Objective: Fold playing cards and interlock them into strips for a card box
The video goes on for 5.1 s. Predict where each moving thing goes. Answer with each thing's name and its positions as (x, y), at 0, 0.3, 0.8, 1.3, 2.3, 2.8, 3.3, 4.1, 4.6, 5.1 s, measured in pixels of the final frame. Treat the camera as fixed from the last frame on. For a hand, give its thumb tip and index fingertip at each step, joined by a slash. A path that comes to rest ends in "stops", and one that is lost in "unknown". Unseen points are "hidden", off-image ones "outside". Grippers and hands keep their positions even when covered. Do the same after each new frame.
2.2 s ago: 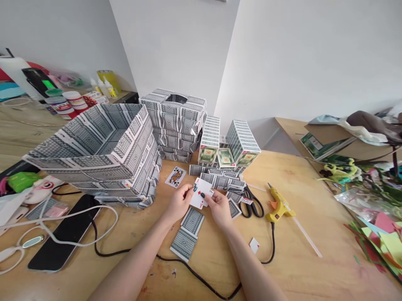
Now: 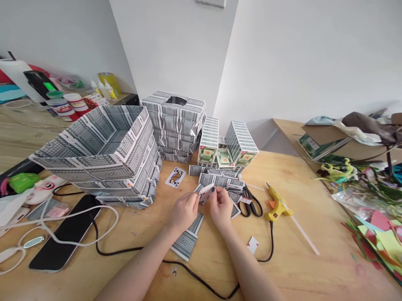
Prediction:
left hand: (198, 199)/(200, 203) (193, 195)/(194, 200) (198, 199)/(197, 205) (195, 196)/(195, 202) (199, 195)/(196, 205) (195, 196)/(191, 205) (197, 198)/(192, 207) (195, 192)/(196, 187) (194, 192)/(196, 184) (194, 192)/(196, 182)
right hand: (214, 192)/(211, 191) (209, 192)/(206, 191) (210, 194)/(207, 192) (210, 194)/(206, 192) (213, 192)/(207, 199) (208, 192)/(206, 201) (210, 194)/(207, 205) (207, 194)/(201, 192) (206, 193)/(201, 191) (207, 194)/(207, 186)

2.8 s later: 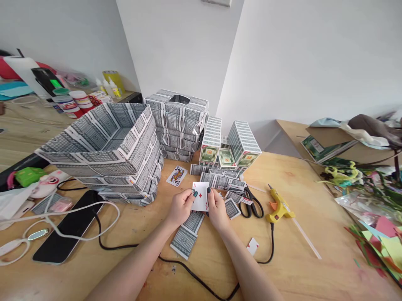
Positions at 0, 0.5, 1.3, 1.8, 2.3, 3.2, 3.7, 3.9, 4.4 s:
left hand: (196, 195)/(192, 204) (198, 197)/(192, 206) (196, 191)/(197, 186) (195, 191)/(196, 183) (195, 191)/(197, 181) (196, 191)/(197, 182) (195, 191)/(195, 190) (195, 192)/(196, 190) (195, 193)/(199, 194)
right hand: (209, 191)/(207, 201) (210, 193)/(208, 205) (208, 194)/(202, 191) (206, 192)/(201, 190) (207, 193)/(207, 185) (208, 192)/(205, 190) (207, 193)/(205, 192) stops

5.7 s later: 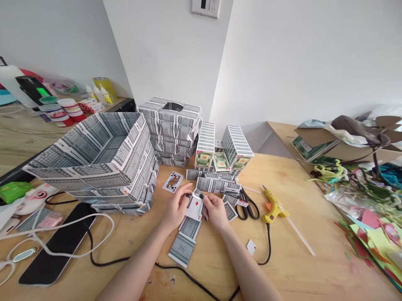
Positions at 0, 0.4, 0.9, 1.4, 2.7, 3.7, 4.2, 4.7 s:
ace of diamonds paired with another playing card: (195, 206) (194, 208) (194, 208) (195, 210) (191, 211) (193, 197) stops
left hand: (187, 197)/(194, 190) (193, 195)/(195, 197) (192, 196)/(194, 201) (194, 200)/(194, 206) (190, 197)/(188, 208) (192, 197)/(188, 184) (192, 196)/(191, 189) (188, 194)/(189, 194)
right hand: (203, 195)/(201, 202) (197, 200)/(196, 204) (197, 199)/(198, 206) (197, 202)/(198, 208) (196, 208)/(187, 208) (197, 201)/(200, 202) (194, 206)/(196, 206) (193, 207)/(193, 212)

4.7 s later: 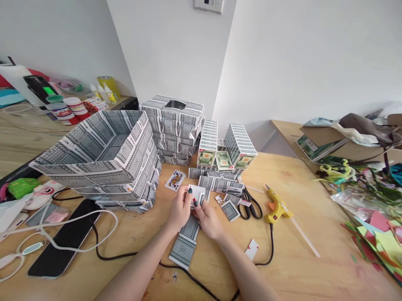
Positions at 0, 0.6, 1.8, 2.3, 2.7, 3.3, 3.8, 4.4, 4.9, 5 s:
ace of diamonds paired with another playing card: (197, 196) (195, 202) (196, 205) (196, 206) (195, 208) (198, 207) (199, 209) stops
left hand: (191, 192)/(192, 192) (190, 196)/(192, 193) (192, 197)/(194, 196) (194, 195)/(193, 195) (193, 197)/(194, 193) (198, 197)/(196, 204) (197, 195)/(197, 203) (197, 197)/(195, 207) stops
right hand: (195, 205)/(195, 210) (202, 199)/(200, 195) (203, 200)/(205, 201) (203, 202)/(204, 204) (201, 198)/(200, 206) (202, 199)/(201, 205) (201, 200)/(202, 210) (200, 202)/(205, 210) (199, 200)/(200, 211) (199, 201)/(201, 211)

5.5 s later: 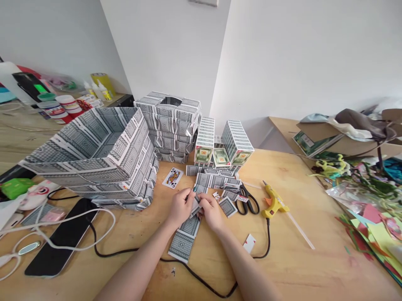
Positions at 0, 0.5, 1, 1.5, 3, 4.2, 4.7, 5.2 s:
ace of diamonds paired with another playing card: (194, 206) (195, 207) (192, 201) (198, 193) (196, 195) (201, 195) stops
left hand: (194, 192)/(191, 202) (195, 194)/(192, 204) (189, 187)/(187, 197) (194, 192)/(193, 187) (185, 190)/(191, 184) (194, 203)/(195, 204) stops
right hand: (200, 204)/(198, 206) (199, 203)/(199, 208) (201, 203)/(196, 201) (201, 194)/(201, 195) (200, 196)/(196, 193) (207, 194)/(204, 189) (206, 192)/(203, 188) (203, 192)/(201, 188)

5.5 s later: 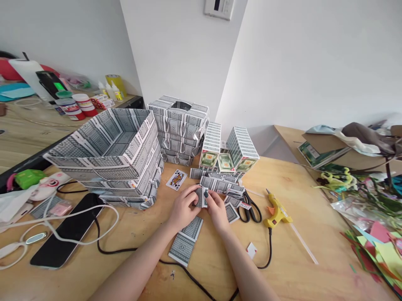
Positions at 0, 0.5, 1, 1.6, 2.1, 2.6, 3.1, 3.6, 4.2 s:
ace of diamonds paired with another playing card: (202, 197) (199, 200) (202, 199) (203, 198) (198, 187) (198, 193) stops
left hand: (196, 205)/(196, 208) (196, 207)/(195, 209) (200, 208)/(205, 203) (199, 197)/(198, 197) (195, 197)/(191, 192) (193, 200)/(199, 186) (192, 200)/(201, 187) stops
right hand: (207, 195)/(203, 192) (203, 199)/(199, 197) (205, 200)/(206, 195) (198, 208)/(209, 188) (212, 193)/(209, 188) (206, 195)/(203, 192) (205, 196)/(204, 195) (204, 196)/(206, 201) (204, 198)/(201, 194)

